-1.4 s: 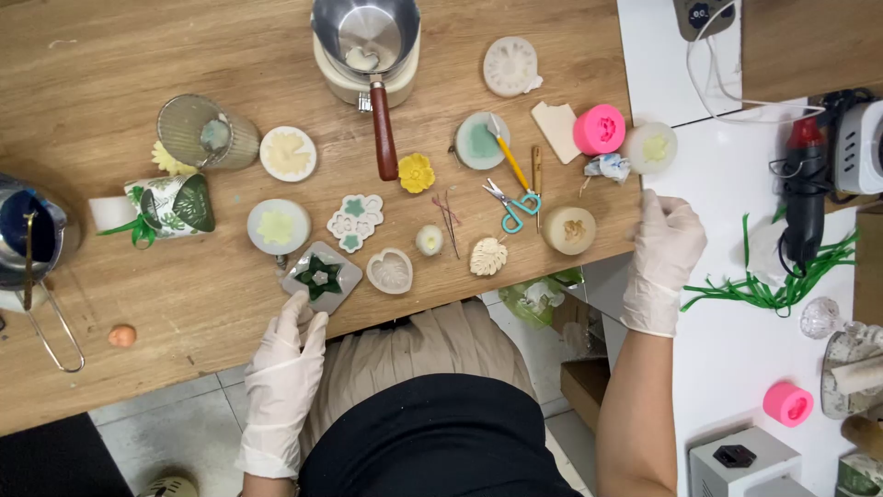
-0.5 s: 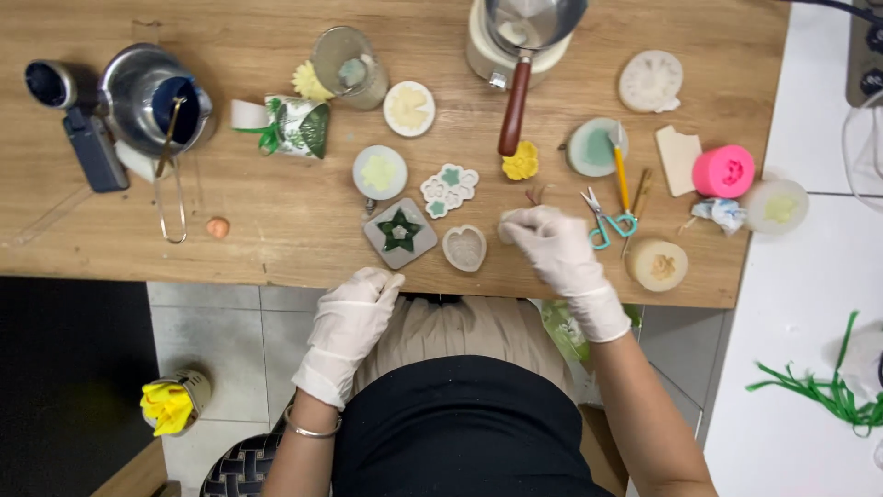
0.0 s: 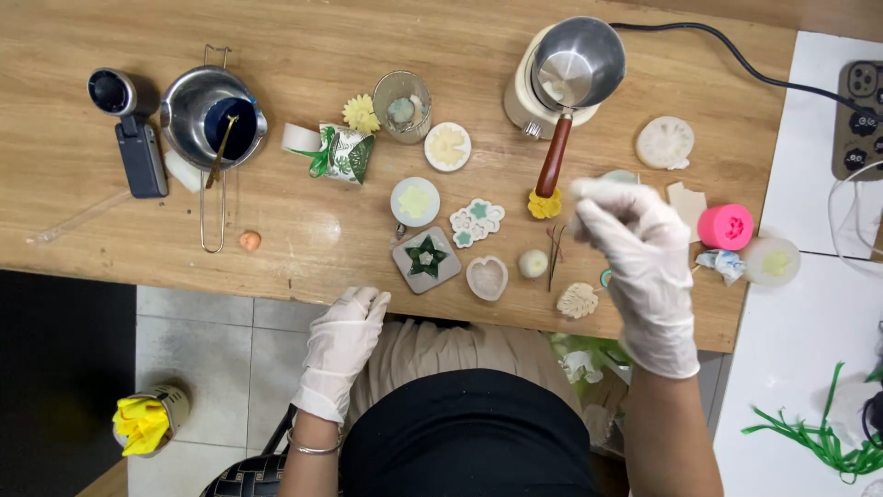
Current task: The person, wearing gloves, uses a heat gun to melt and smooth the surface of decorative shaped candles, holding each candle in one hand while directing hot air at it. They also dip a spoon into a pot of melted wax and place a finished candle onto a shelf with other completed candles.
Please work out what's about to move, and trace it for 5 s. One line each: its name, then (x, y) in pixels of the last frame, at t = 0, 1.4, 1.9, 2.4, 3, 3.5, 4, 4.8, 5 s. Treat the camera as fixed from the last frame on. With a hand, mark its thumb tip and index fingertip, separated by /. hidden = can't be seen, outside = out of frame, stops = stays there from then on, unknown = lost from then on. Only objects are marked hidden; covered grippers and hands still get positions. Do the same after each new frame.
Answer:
long gold spoon: (221, 150) (221, 150) (221, 150) (221, 150) (221, 150) (176, 136) (186, 123) (410, 190) (642, 318)
left hand: (384, 297)/(376, 298) (410, 242)/(397, 255) (383, 267)/(372, 284) (372, 341)/(368, 363) (200, 168)/(173, 146) (147, 147)/(144, 150) (129, 200)/(120, 172) (331, 281)/(342, 265) (502, 299)/(515, 284)
right hand: (580, 208)/(569, 206) (766, 387)/(763, 374) (792, 341)/(795, 331) (705, 248)/(694, 251) (600, 274)/(601, 270) (216, 209)/(196, 150) (170, 142)/(164, 124) (453, 238)/(433, 204) (682, 383)/(671, 350)

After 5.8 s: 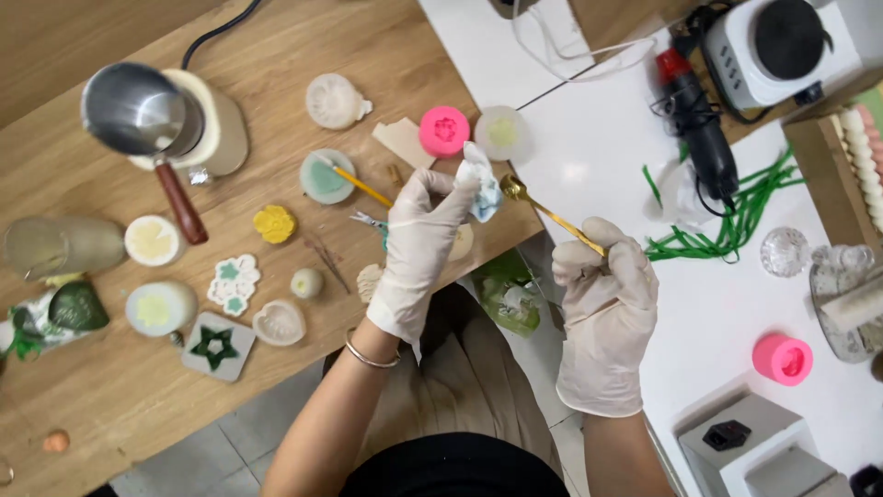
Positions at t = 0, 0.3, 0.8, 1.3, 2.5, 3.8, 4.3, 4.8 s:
long gold spoon: (563, 224) (430, 240) (295, 290) (260, 346) (121, 351) (28, 311) (153, 285) (136, 304)
crumpled blue-stained tissue: (479, 184) (407, 233) (259, 342) (147, 330) (18, 397) outside (100, 372) outside
left hand: (471, 184)/(460, 193) (391, 246)/(372, 249) (152, 415)/(191, 384) (120, 377)/(76, 371) outside outside (97, 397)/(85, 367) outside
right hand: (623, 250)/(592, 228) (463, 277)/(436, 255) (289, 370)/(270, 338) (212, 413)/(211, 387) outside outside (107, 405)/(136, 405) (40, 425)/(101, 409)

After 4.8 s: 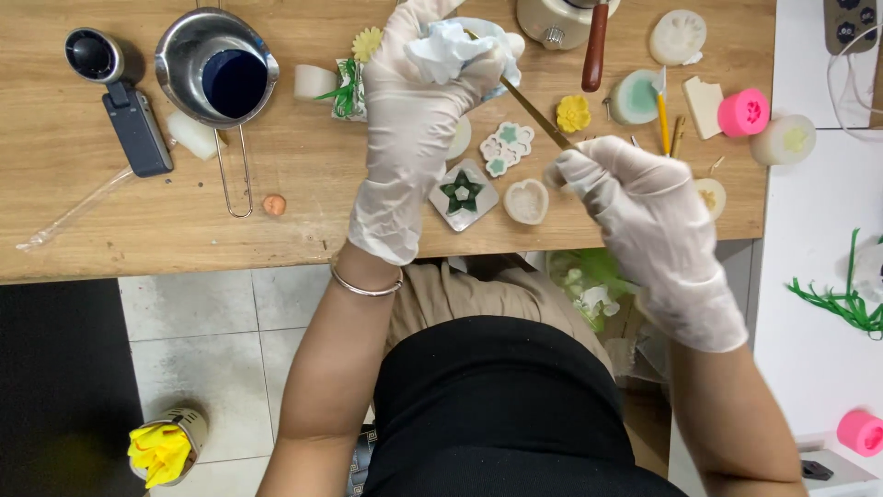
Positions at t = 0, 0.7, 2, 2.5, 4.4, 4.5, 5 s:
long gold spoon: (535, 115) (544, 127) (710, 223) (664, 245) (777, 313) (756, 314) (657, 195)
crumpled blue-stained tissue: (458, 51) (478, 120) (346, 179) (355, 187) stops
left hand: (505, 55)/(471, 10) (484, 126)/(478, 127) (365, 174)/(357, 178) (392, 206)/(349, 150) (439, 236)/(418, 209) (439, 237)/(418, 210) (431, 233)/(406, 206)
right hand: (565, 158)/(553, 177) (589, 143)/(586, 136) (713, 267)/(685, 259) (693, 231)/(688, 233) outside/(882, 284) (818, 255)/(794, 255) (694, 191)/(667, 191)

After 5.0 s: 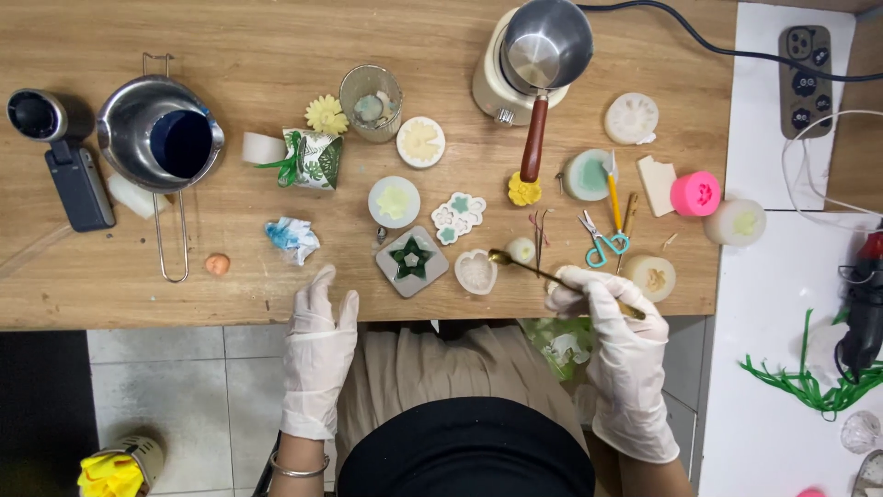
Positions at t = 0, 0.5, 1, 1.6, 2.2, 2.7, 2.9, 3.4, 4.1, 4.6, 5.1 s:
long gold spoon: (563, 282) (639, 235) (680, 211) (618, 154) (594, 168) (600, 165) (617, 157) (657, 77) (644, 70) (667, 67) (711, 78)
steel saucepan with wooden handle: (546, 46) (546, 46) (538, 50) (554, 121) (552, 140) (556, 131) (554, 110) (569, 44) (563, 55) stops
left hand: (355, 298)/(331, 270) (404, 252)/(394, 232) (521, 125)/(530, 158) (513, 222)/(507, 218) (484, 256)/(514, 226) (486, 249)/(516, 218) (507, 219)/(526, 192) (540, 100)/(532, 116) (457, 210)/(439, 192) (477, 290)/(468, 272) (583, 295)/(575, 240)
right hand: (595, 282)/(573, 277) (691, 246)/(663, 234) (734, 220)/(701, 212) (667, 151)/(634, 149) (646, 158)/(609, 164) (660, 157)/(622, 159) (682, 147)/(641, 148) (724, 68)/(684, 71) (710, 65)/(675, 70) (726, 53)/(685, 60) (754, 69)/(715, 66)

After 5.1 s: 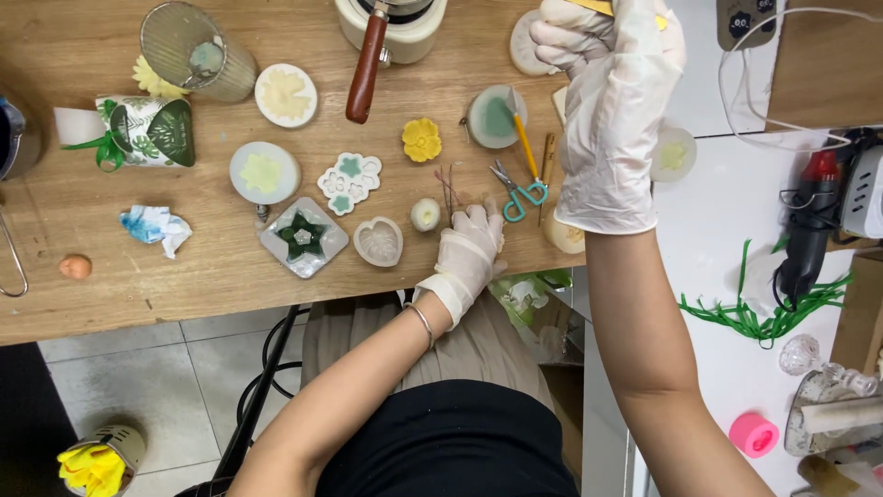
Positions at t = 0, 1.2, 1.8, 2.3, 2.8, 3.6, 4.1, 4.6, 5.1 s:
long gold spoon: (596, 6) outside outside (557, 136) (549, 216) (572, 224) (561, 235) (566, 247) (553, 255)
white leaf-shaped candle: hidden (434, 290) (421, 270) (376, 260) (379, 264) (372, 267) (359, 271) (364, 270) (368, 267)
left hand: (502, 264)/(490, 204) (467, 332)/(451, 251) (453, 330)/(426, 239) (433, 325)/(374, 229) (434, 320)/(380, 236) (438, 324)/(375, 243) (439, 334)/(356, 253) (437, 335)/(359, 254) (440, 323)/(362, 251)
right hand: outside outside outside (711, 110)/(646, 151) (631, 193)/(635, 199) (659, 218)/(664, 216) (674, 237)/(669, 237) (743, 275)/(691, 267) (710, 298)/(667, 268)

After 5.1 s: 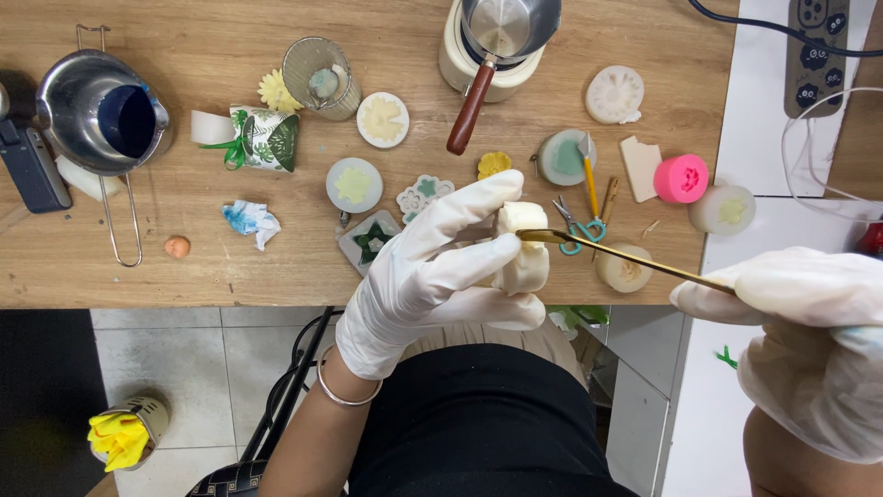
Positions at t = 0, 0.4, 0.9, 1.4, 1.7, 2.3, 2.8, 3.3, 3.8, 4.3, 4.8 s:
long gold spoon: (651, 264) (652, 264) (657, 268) (658, 271) (662, 271) (743, 144) (621, 32) (584, 37) (551, 45) (574, 31) (574, 31)
white leaf-shaped candle: (521, 248) (520, 247) (520, 245) (520, 239) (519, 238) (510, 224) (485, 208) (487, 202) (488, 208) (480, 219) (469, 229)
left hand: (545, 312)/(510, 236) (540, 319)/(513, 239) (542, 308)/(512, 239) (542, 298)/(515, 241) (538, 293)/(515, 238) (528, 262)/(510, 228) (504, 238)/(481, 209) (513, 250)/(477, 203) (511, 251)/(483, 212) (504, 272)/(484, 227) (485, 283)/(464, 236)
right hand: (814, 311)/(767, 283) (790, 305)/(765, 280) (730, 314)/(764, 281) (737, 308)/(753, 283) (813, 314)/(757, 280) outside/(792, 193) (674, 9)/(635, 27) (621, 17)/(600, 28) (584, 46)/(587, 29) (681, 192)/(688, 172) (745, 311)/(746, 301)

